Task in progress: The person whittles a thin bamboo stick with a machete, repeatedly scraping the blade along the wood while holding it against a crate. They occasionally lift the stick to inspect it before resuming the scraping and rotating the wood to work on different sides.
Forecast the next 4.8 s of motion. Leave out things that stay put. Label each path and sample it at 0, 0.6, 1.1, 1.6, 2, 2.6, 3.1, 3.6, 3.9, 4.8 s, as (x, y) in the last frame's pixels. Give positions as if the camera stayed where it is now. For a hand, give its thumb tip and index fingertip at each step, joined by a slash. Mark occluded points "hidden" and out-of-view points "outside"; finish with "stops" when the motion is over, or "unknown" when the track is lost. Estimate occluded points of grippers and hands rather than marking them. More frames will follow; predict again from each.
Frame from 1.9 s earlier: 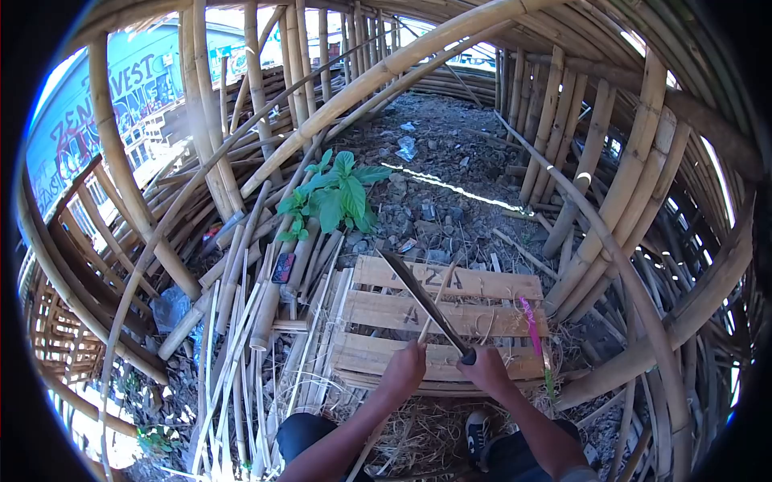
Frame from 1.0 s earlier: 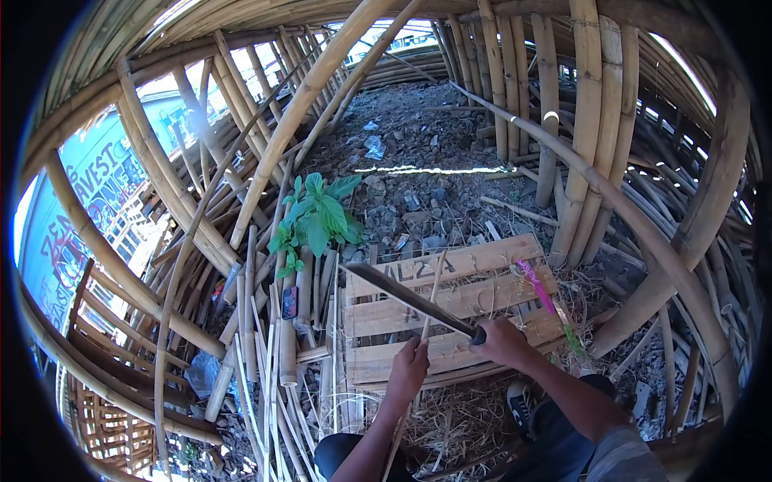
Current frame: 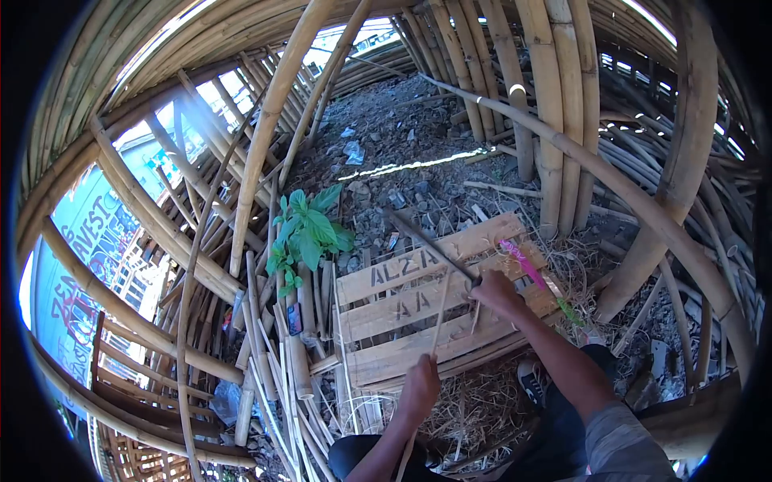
machete with black handle: (444, 258) (425, 293) (439, 267) (415, 326) (469, 238) (419, 309) (465, 218) (437, 231) (443, 233) (437, 265)
thin bamboo stick: (433, 351) (416, 338) (433, 346) (429, 352) (417, 345) (428, 347) (413, 342) stops
left hand: (434, 358)/(430, 366) (420, 334)/(423, 348) (431, 347)/(433, 361) (432, 350)/(433, 367) (419, 346)/(419, 363) (432, 348)/(433, 364) (413, 343)/(415, 361) stops
right hand: (475, 293)/(483, 289) (472, 317)/(477, 313) (482, 291)/(488, 286) (465, 333)/(470, 326) (504, 281)/(509, 284) (472, 319)/(477, 314) (498, 273)/(503, 266) (496, 271)/(506, 254) (483, 281)/(500, 265) (480, 291)/(479, 262)

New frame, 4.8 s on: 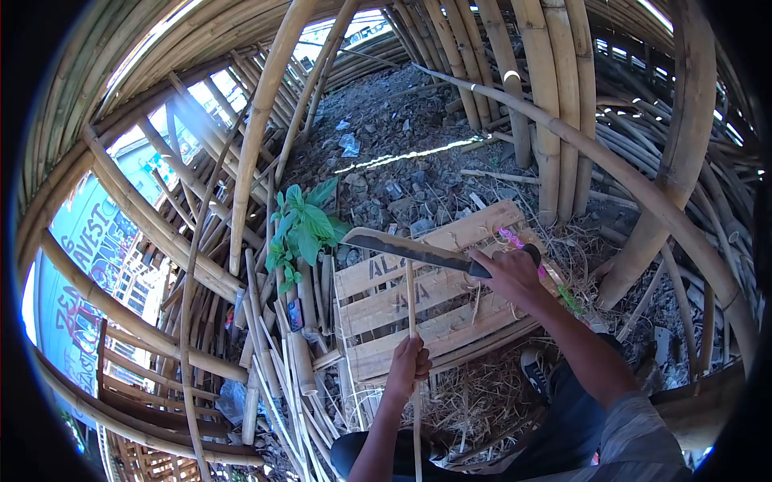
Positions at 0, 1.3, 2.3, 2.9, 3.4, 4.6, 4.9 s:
machete with black handle: (434, 255) (429, 267) (419, 282) (453, 219) (402, 284) (405, 287) (405, 314)
thin bamboo stick: (413, 335) (427, 341) (429, 342) (416, 337) (417, 333) (419, 342) (422, 340)
left hand: (414, 333)/(417, 352) (431, 339)/(432, 356) (428, 342)/(431, 360) (419, 338)/(422, 356) (423, 337)/(418, 346) (422, 343)/(419, 354) (423, 339)/(424, 353)
right hand: (479, 281)/(477, 251) (477, 297)/(486, 288) (474, 304)/(480, 294) (491, 262)/(498, 260) (458, 306)/(466, 299) (457, 312)/(462, 305) (461, 324)/(466, 314)

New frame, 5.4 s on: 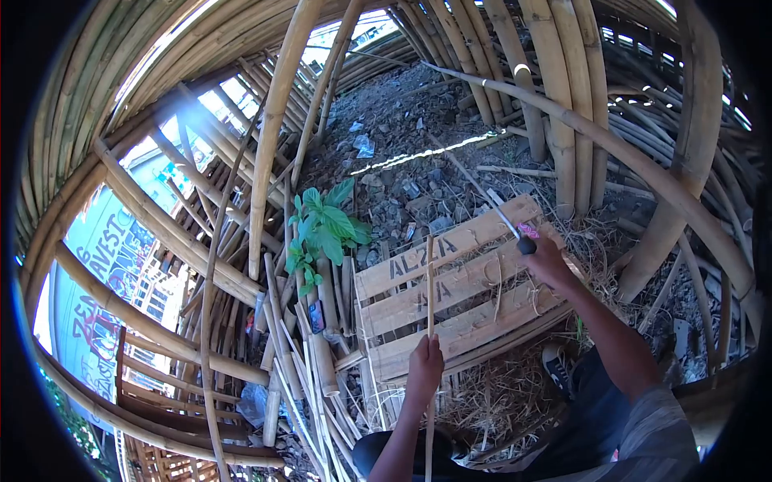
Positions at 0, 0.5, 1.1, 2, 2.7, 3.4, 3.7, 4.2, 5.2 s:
machete with black handle: (490, 201) (423, 283) (444, 270) (495, 207) (459, 292) (448, 309) (521, 215) (451, 307) (440, 306)
thin bamboo stick: (431, 335) (435, 333) (451, 345) (439, 344) (451, 330) (461, 342) (448, 349) (451, 336) (450, 341)
left hand: (435, 336)/(437, 351) (439, 335)/(437, 344) (454, 348)/(452, 359) (432, 346)/(434, 368) (451, 331)/(458, 345) (463, 343)/(466, 359) (452, 352)/(453, 367) (457, 335)/(459, 350) (452, 342)/(455, 357)
right hand: (521, 259)/(524, 258) (483, 301)/(488, 295) (493, 292)/(501, 286) (518, 252)/(523, 248) (517, 315)/(522, 306) (507, 317)/(511, 308) (540, 255)/(544, 254) (504, 310)/(511, 298) (496, 317)/(503, 309)

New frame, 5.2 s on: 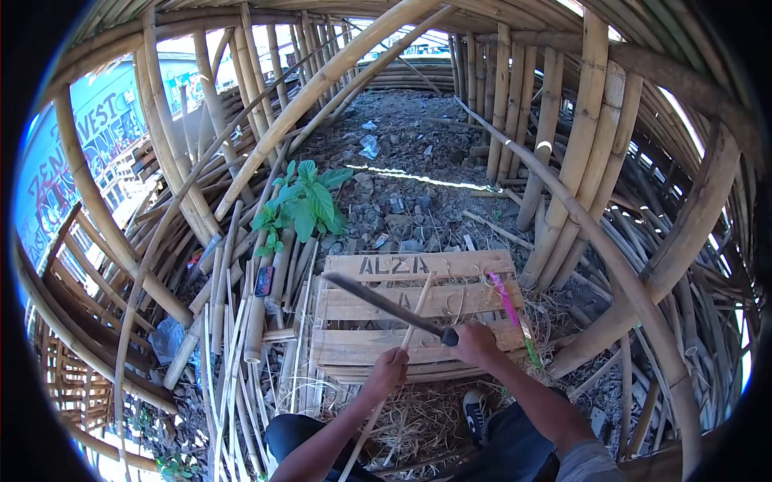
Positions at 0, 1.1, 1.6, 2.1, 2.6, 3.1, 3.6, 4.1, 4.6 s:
machete with black handle: (402, 313) (458, 262) (414, 283) (472, 257) (447, 268) (447, 262) (400, 315) (418, 289) (520, 254)
thin bamboo stick: (404, 347) (398, 339) (394, 343) (398, 330) (408, 357) (413, 341) (399, 343) (403, 348) (416, 363)
left hand: (405, 349)/(404, 363) (398, 341)/(395, 358) (396, 348)/(390, 360) (393, 330)/(390, 350) (402, 356)/(396, 374) (410, 340)/(411, 359) (400, 342)/(402, 358) (404, 345)/(403, 361) (414, 363)/(411, 381)
right hand: (449, 341)/(456, 337) (482, 314)/(485, 310) (453, 320)/(459, 316) (492, 309)/(498, 310) (469, 305)/(475, 305) (480, 319)/(486, 314) (450, 346)/(456, 339) (458, 328)/(463, 325) (518, 292)/(522, 299)

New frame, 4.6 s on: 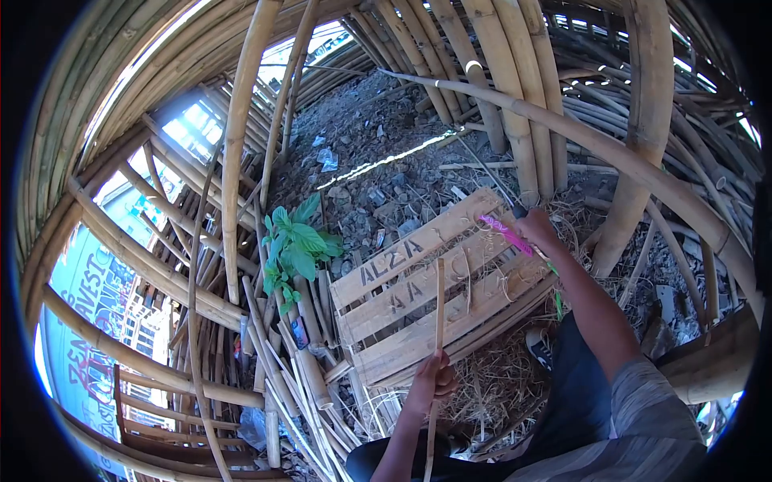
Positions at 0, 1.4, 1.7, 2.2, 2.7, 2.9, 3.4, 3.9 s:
machete with black handle: (497, 184) (406, 312) (411, 267) (425, 227) (417, 254) (480, 188) (431, 228) (412, 278)
thin bamboo stick: (439, 349) (419, 333) (424, 337) (413, 331) (434, 343) (431, 342) (422, 336) (419, 333)
left hand: (436, 350)/(442, 368) (418, 336)/(427, 344) (421, 338)/(430, 348) (408, 331)/(417, 345) (434, 342)/(441, 357) (432, 343)/(440, 359) (428, 333)/(429, 345) (418, 334)/(428, 336)
right hand: (516, 222)/(523, 226) (469, 315)/(474, 303) (463, 281)/(470, 273) (478, 274)/(483, 271) (463, 273)/(470, 268) (501, 227)/(511, 228) (487, 266)/(494, 260) (472, 290)/(475, 282)

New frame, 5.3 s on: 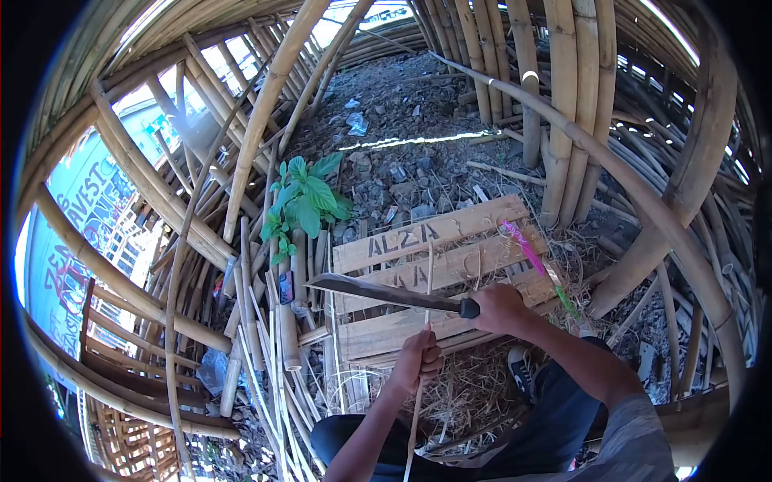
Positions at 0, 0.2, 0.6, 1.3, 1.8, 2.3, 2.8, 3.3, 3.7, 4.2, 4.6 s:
machete with black handle: (408, 298) (410, 290) (476, 211) (510, 198) (417, 286) (410, 273) (550, 208) (493, 202) (495, 203) (489, 207) (446, 237)
thin bamboo stick: (427, 327) (428, 326) (412, 323) (435, 338) (429, 324) (423, 326) (431, 328) (442, 331) (435, 330) (437, 328) (431, 320)
left hand: (425, 324)/(422, 348) (426, 325)/(422, 350) (410, 321)/(408, 342) (436, 340)/(432, 366) (429, 324)/(428, 347) (426, 325)/(427, 345) unknown
right hand: (474, 316)/(479, 304) (474, 306)/(479, 295) (506, 265)/(512, 265) (523, 245)/(529, 249) (485, 303)/(486, 294) (472, 290)/(475, 281) (546, 241)/(548, 247) (523, 255)/(530, 255) (524, 254)/(531, 253) (522, 260)/(530, 256) (496, 285)/(501, 280)

